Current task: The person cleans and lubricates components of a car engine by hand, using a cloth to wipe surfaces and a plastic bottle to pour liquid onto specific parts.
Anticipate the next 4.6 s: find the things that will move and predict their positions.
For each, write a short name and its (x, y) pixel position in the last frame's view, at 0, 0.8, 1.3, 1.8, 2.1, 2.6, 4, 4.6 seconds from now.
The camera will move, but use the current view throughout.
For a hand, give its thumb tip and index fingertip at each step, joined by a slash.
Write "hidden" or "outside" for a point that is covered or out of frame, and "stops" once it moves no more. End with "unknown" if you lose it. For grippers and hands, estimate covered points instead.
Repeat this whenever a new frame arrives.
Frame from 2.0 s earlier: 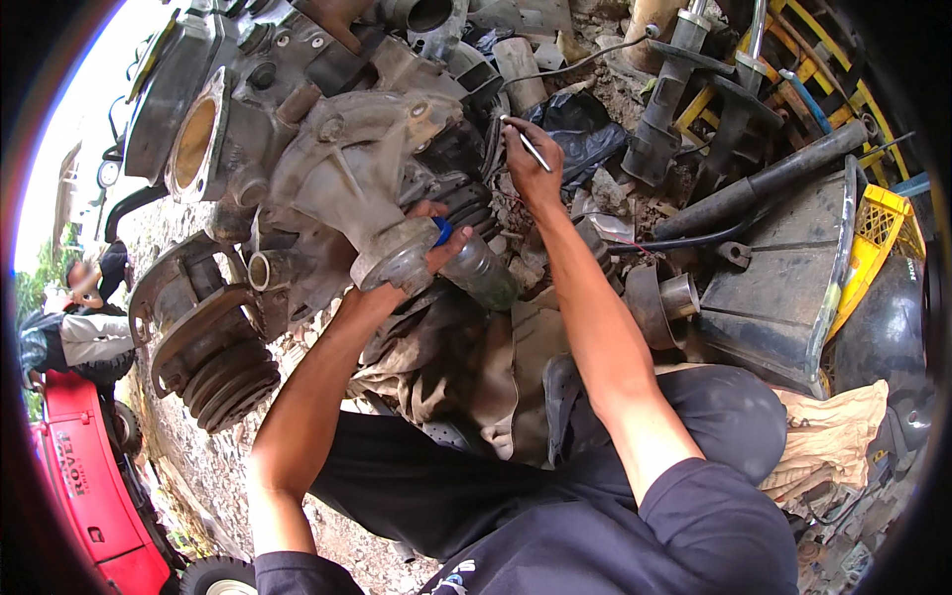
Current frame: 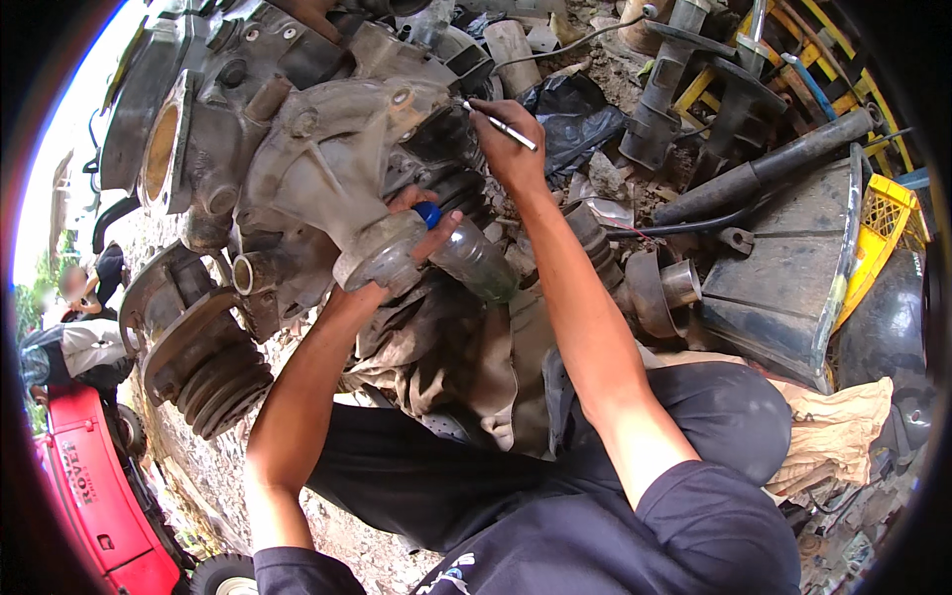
thin silver-handled brush: (501, 126) (493, 138) (482, 144) (509, 142) (509, 131) (493, 142) (467, 136) (467, 137)
right hand: (470, 119)/(471, 109) (455, 141)/(453, 136) (452, 146)/(447, 141) (476, 142)/(469, 136) (480, 125)/(478, 122) (460, 136)/(459, 134) (433, 133)/(431, 131) (434, 130)/(430, 129)

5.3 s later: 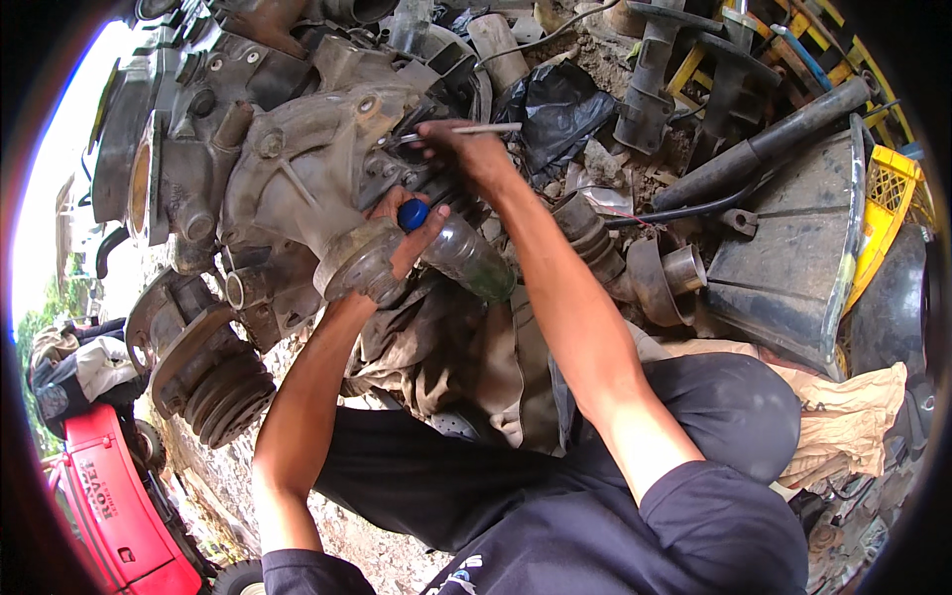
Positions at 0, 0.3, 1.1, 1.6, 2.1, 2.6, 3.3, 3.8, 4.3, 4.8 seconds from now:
clear plastic bottle with blue cap: (461, 254) (464, 252) (464, 253) (462, 253) (465, 252) (463, 251) (465, 250) (462, 257) (419, 317) (408, 353)
thin silver-handled brush: (461, 131) (474, 133) (484, 134) (471, 138) (537, 128) (525, 149) (513, 134) (495, 106) (440, 252) (441, 277)
left hand: (441, 207)/(417, 207) (445, 209)/(420, 203) (439, 209)/(416, 204) (440, 210)/(415, 208) (442, 211)/(419, 207) (442, 208)/(421, 205) (445, 207)/(422, 203) (447, 236)/(426, 221) (433, 321)/(413, 285) (413, 357)/(388, 320)
right hand: (426, 131)/(420, 133) (433, 136)/(432, 135) (448, 143)/(448, 143) (430, 148)/(427, 143) (502, 117)/(502, 118) (493, 143)/(498, 139) (476, 136)/(480, 136) (459, 119)/(467, 123) (449, 285)/(455, 286) (459, 284)/(443, 263)

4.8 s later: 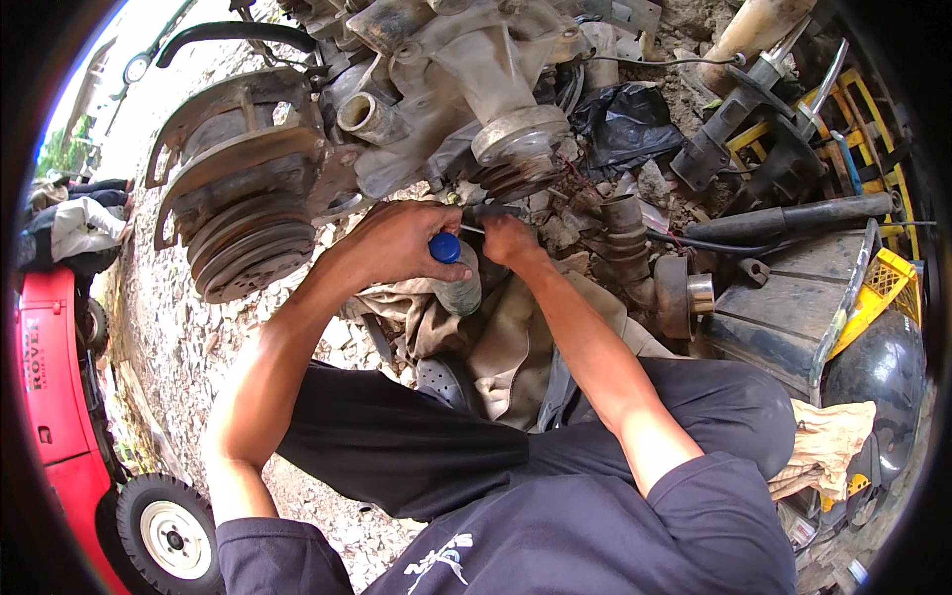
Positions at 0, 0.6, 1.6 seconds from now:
clear plastic bottle with blue cap: (454, 274) (454, 271) (514, 224)
thin silver-handled brush: (474, 229) (499, 229) (520, 94)
dirty brown cloth: (482, 323) (484, 313) (538, 270)
left hand: (461, 278)/(443, 236) (458, 274)/(437, 229) (495, 228)/(477, 198)
right hand: (490, 240)/(480, 217) (514, 251)/(517, 247) (516, 95)/(523, 76)

